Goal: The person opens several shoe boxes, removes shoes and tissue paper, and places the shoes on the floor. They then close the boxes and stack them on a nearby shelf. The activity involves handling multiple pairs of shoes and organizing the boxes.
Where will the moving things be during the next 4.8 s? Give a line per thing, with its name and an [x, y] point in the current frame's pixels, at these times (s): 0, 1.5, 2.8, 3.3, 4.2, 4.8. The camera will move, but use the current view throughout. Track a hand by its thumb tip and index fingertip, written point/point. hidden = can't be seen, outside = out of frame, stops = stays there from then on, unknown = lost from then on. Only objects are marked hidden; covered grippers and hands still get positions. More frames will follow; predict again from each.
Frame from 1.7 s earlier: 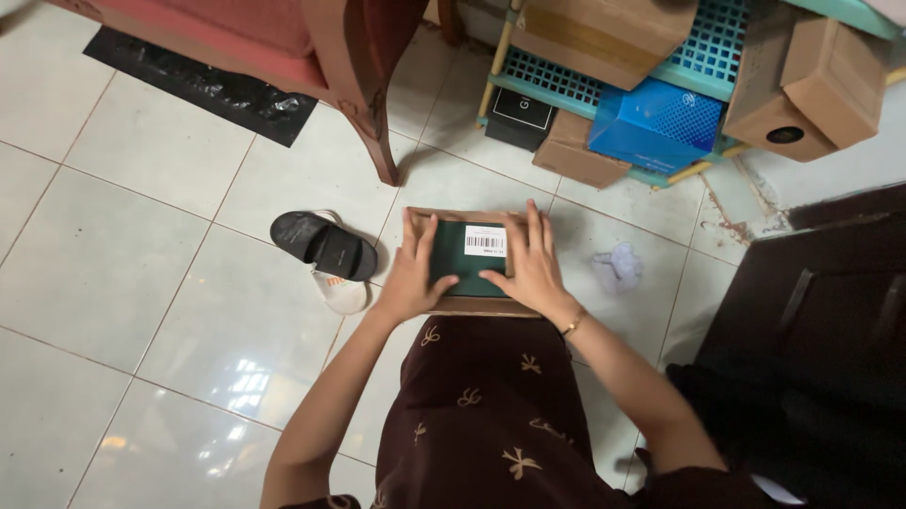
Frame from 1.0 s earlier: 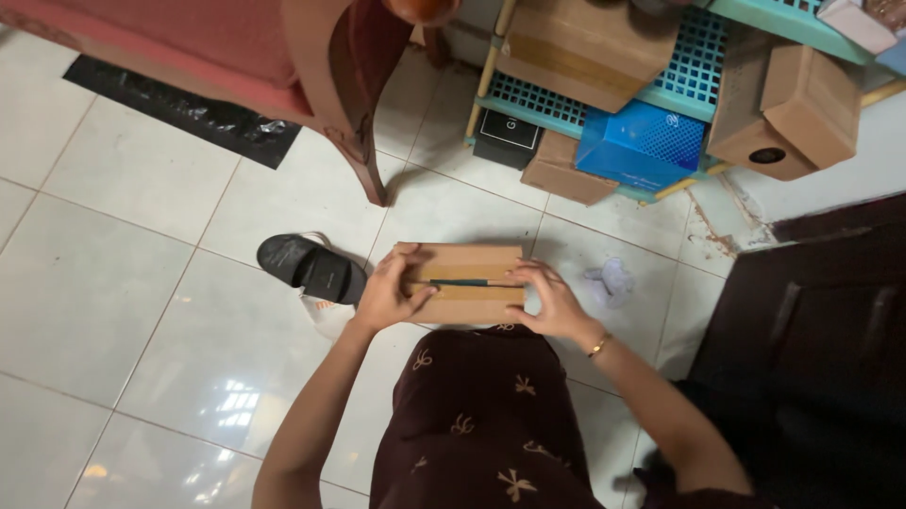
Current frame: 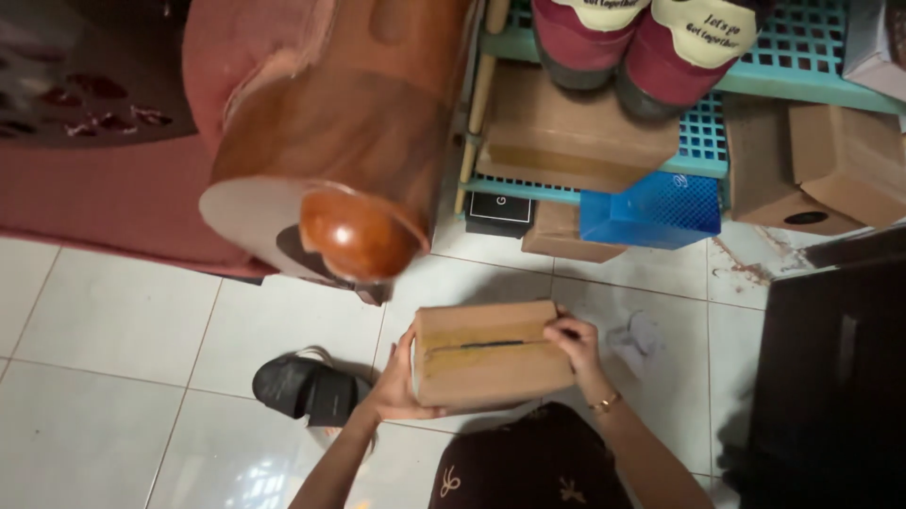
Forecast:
brown cardboard box with tape and white label: [491, 355] [539, 262] [535, 220] [538, 219] [501, 210] [527, 204]
bright blue shoe box: [651, 212] [651, 212] [651, 212] [651, 212] [651, 212] [639, 249]
left hand: [441, 412]/[414, 320] [475, 187]/[492, 200] [491, 233]/[441, 244] [494, 216]/[456, 220] [475, 220]/[471, 214] [591, 291]/[544, 281]
right hand: [546, 330]/[546, 331] [580, 333]/[571, 311] [583, 238]/[562, 237] [583, 232]/[571, 231] [643, 256]/[624, 250] [649, 305]/[641, 294]

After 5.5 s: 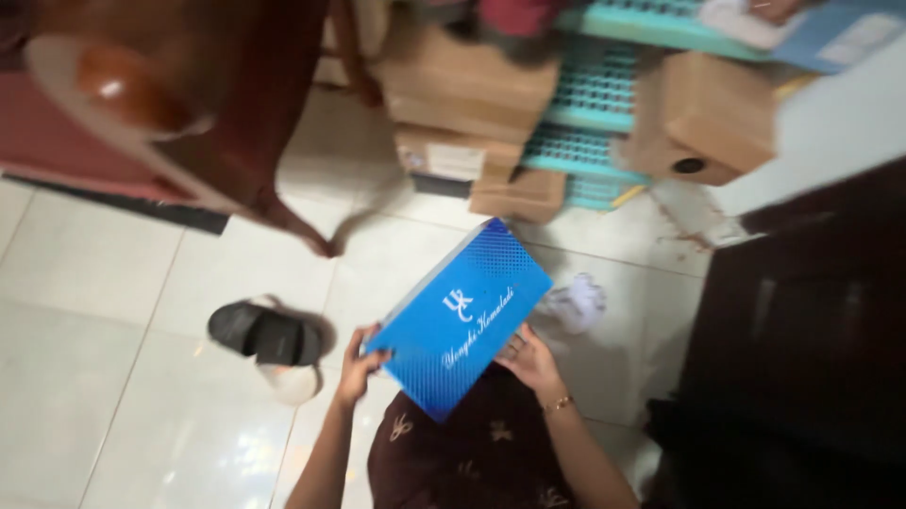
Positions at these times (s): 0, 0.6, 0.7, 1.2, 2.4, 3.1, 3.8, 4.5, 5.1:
bright blue shoe box: [457, 320] [394, 303] [387, 299] [405, 351] [425, 348] stops
plain black slide sandal: hidden hidden hidden [409, 314] [429, 313] [490, 304] [521, 296] [518, 292] [513, 289]
sandal wrapped in white tissue paper: hidden hidden hidden [348, 310] [348, 310] [348, 310] [415, 300] stops
left hand: [384, 353]/[377, 325] [315, 312]/[314, 305] [284, 316]/[309, 305] [380, 405]/[379, 403] [399, 340]/[404, 337] [479, 376]/[463, 346] [417, 349]/[393, 330] [398, 324]/[357, 321] [372, 306]/[355, 308]
right hand: [526, 324]/[509, 319] [458, 330]/[453, 327] [484, 315]/[466, 325] [520, 283]/[518, 276] [485, 272]/[485, 268] [527, 294]/[512, 284] [546, 288]/[520, 284] [542, 286]/[524, 281] [539, 285]/[519, 279]

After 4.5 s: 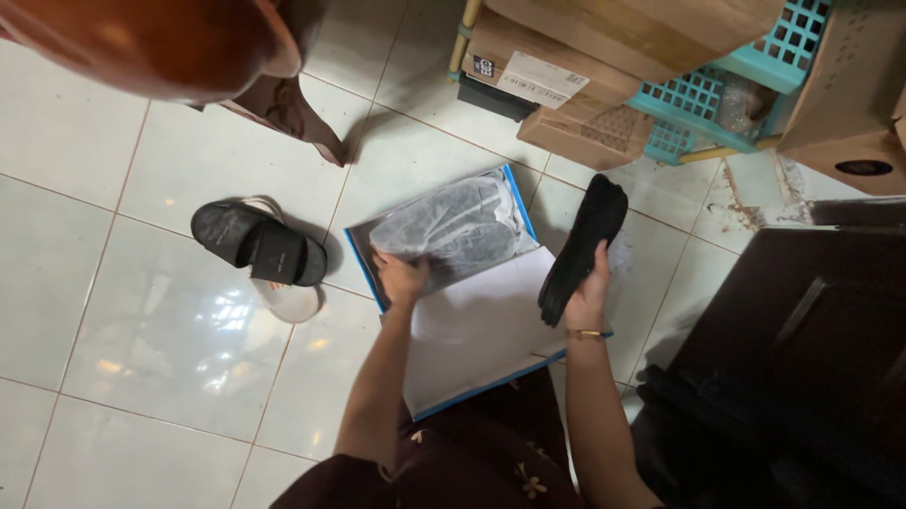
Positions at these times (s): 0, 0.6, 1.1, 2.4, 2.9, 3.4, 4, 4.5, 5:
bright blue shoe box: [462, 287] [462, 287] [462, 287] [462, 287] [472, 295] [454, 251] [438, 239] [441, 241] [442, 250]
plain black slide sandal: [583, 249] [580, 246] [515, 236] [457, 263] [448, 264] hidden hidden hidden hidden
left hand: [422, 254]/[376, 244] [393, 229]/[372, 228] [467, 280]/[448, 245] [413, 271]/[403, 248] [383, 387]/[403, 349] [343, 301]/[322, 270] [351, 232]/[351, 223] [354, 231]/[347, 213] [349, 253]/[349, 234]
right hand: [606, 243]/[582, 233] [602, 242]/[576, 229] [541, 242]/[530, 223] [508, 235]/[514, 210] [568, 272]/[561, 269] [632, 176]/[579, 175] [486, 218]/[508, 182] [507, 216]/[531, 188] [505, 258]/[531, 246]

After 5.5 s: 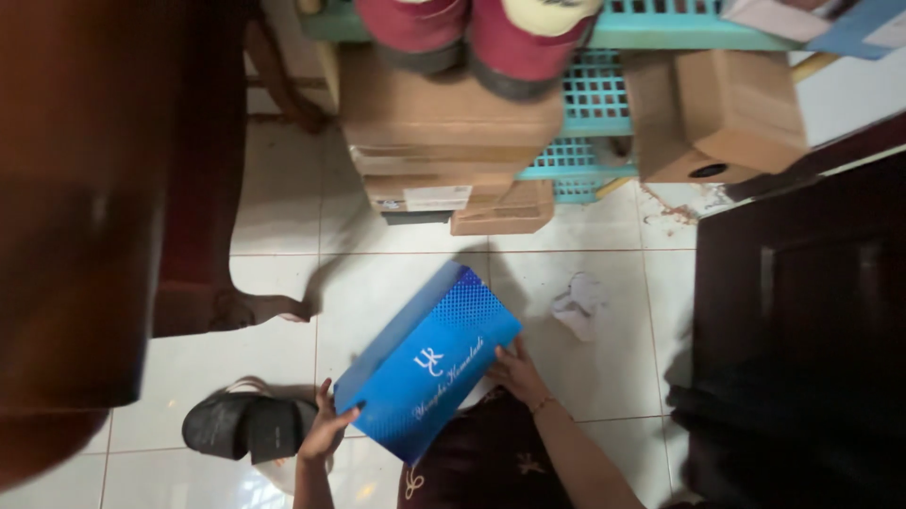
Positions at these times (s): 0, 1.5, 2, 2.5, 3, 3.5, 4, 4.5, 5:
bright blue shoe box: [428, 363] [539, 259] [562, 255] [553, 230] [552, 223] [541, 223] [534, 228] [525, 233] [546, 218]
silvery beige flat shoe: [614, 150] hidden hidden hidden hidden hidden [594, 303] [531, 338] [534, 341]
left hand: [360, 408]/[330, 381] [493, 357]/[478, 334] [530, 360]/[498, 335] [505, 298]/[482, 296] [505, 284]/[493, 277] [487, 283]/[484, 276] [475, 264]/[466, 257] [467, 279]/[460, 273] [498, 276]/[471, 276]
right hand: [497, 347]/[509, 329] [589, 253]/[585, 217] [609, 241]/[595, 208] [610, 194]/[583, 189] [595, 182]/[601, 170] [601, 205]/[607, 206] [597, 371]/[601, 375] [559, 366]/[562, 349] [587, 135]/[593, 121]

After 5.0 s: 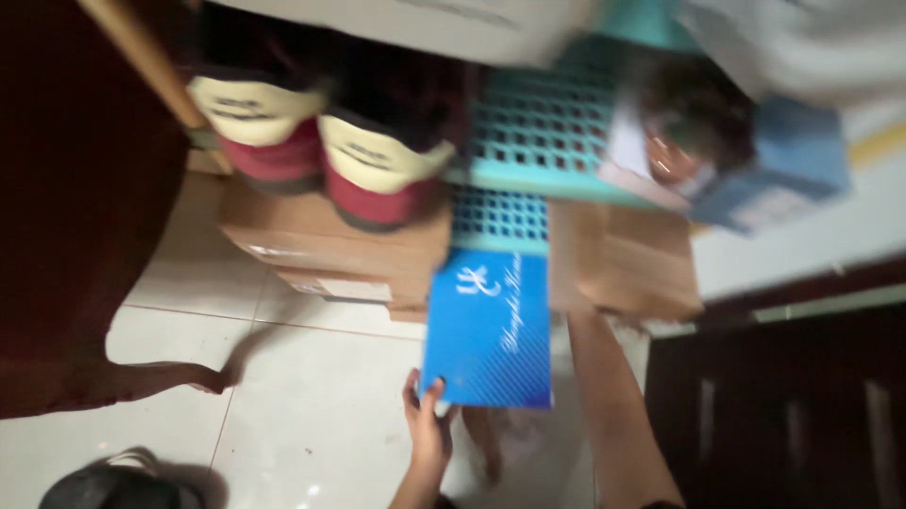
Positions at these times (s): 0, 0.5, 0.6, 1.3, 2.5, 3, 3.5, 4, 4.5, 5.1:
bright blue shoe box: [488, 328] [485, 332] [486, 332] [483, 339] [496, 301] stops
pair of dark slides with orange logos: hidden hidden hidden hidden [624, 472] outside outside outside outside outside
left hand: [435, 383]/[415, 373] [437, 386]/[417, 381] [438, 383]/[419, 378] [421, 388]/[417, 381] [463, 344]/[491, 375] outside/[452, 433] outside outside outside outside
right hand: [553, 234]/[560, 221] [557, 206]/[562, 199] [558, 205]/[562, 199] [564, 286]/[566, 288] [591, 495]/outside outside outside outside outside outside

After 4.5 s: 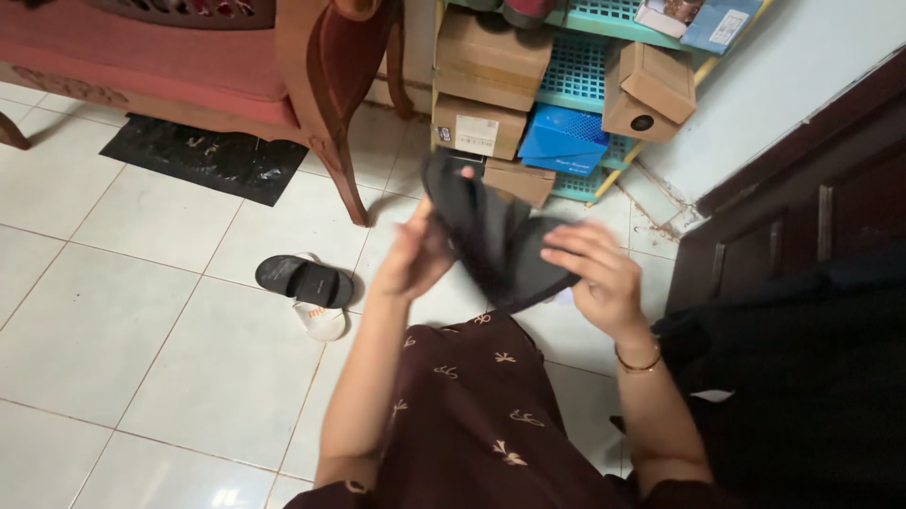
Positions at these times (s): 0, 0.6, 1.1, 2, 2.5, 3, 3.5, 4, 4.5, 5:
pair of dark slides with orange logos: [503, 243] [512, 246] [541, 224] [474, 239] [407, 250] [377, 276] [342, 226] [364, 229] stops
left hand: [405, 237]/[451, 180] [431, 252]/[424, 230] [413, 247]/[406, 236] [411, 257]/[412, 273] [394, 264]/[387, 238] [362, 276]/[355, 277] [317, 283]/[319, 281] [378, 256]/[381, 255] [454, 206]/[448, 208] [442, 187]/[432, 202]
right hand: [582, 271]/[553, 256] [590, 266]/[577, 251] [603, 264]/[585, 256] [552, 268]/[534, 261] [486, 254]/[457, 210] [414, 266]/[421, 254] [368, 240]/[369, 244] [419, 237]/[417, 237] [475, 200]/[490, 177] [487, 217]/[493, 184]

